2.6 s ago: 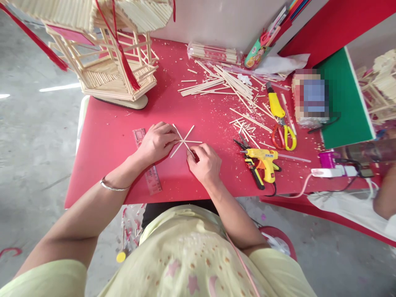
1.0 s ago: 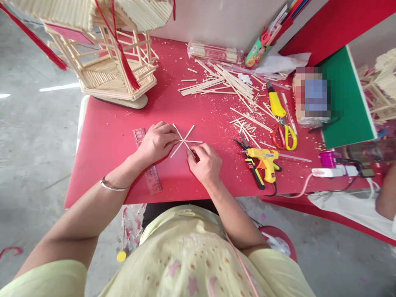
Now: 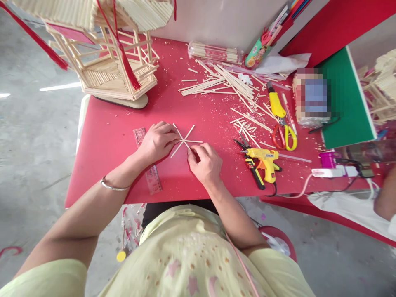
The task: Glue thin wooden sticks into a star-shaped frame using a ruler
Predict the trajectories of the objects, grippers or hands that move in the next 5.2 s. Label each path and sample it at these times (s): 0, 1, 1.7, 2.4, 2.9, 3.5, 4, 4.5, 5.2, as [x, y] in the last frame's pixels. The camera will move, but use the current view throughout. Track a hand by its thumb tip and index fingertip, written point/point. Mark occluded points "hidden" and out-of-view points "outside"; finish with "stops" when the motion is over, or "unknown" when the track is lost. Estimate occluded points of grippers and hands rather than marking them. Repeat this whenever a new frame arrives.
clear plastic ruler: [148, 161] [140, 163] [144, 161] [163, 177] [192, 183] [206, 165] [209, 158] [212, 143] [212, 140]
left hand: [179, 139]/[181, 140] [173, 129]/[175, 130] [166, 125]/[170, 126] [160, 122]/[162, 125] [170, 132]/[167, 135] [169, 131]/[167, 136] [169, 132]/[167, 136] [170, 133]/[169, 137] [185, 148]/[188, 145]
right hand: [192, 150]/[191, 148] [165, 187]/[158, 175] [166, 177]/[167, 171] [188, 179]/[188, 177] [217, 163]/[218, 151] [201, 174]/[198, 163] [191, 180]/[202, 161] [202, 165]/[206, 148] [204, 164]/[205, 147]

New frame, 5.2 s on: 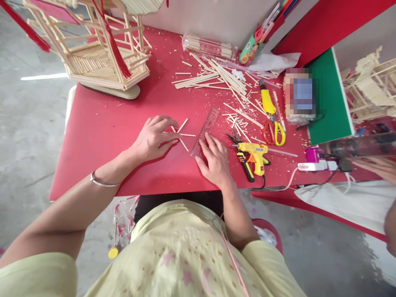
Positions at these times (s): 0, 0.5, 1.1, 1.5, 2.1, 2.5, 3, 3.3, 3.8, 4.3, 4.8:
left hand: [177, 140]/[181, 138] [176, 138]/[180, 138] [176, 142]/[187, 143] stops

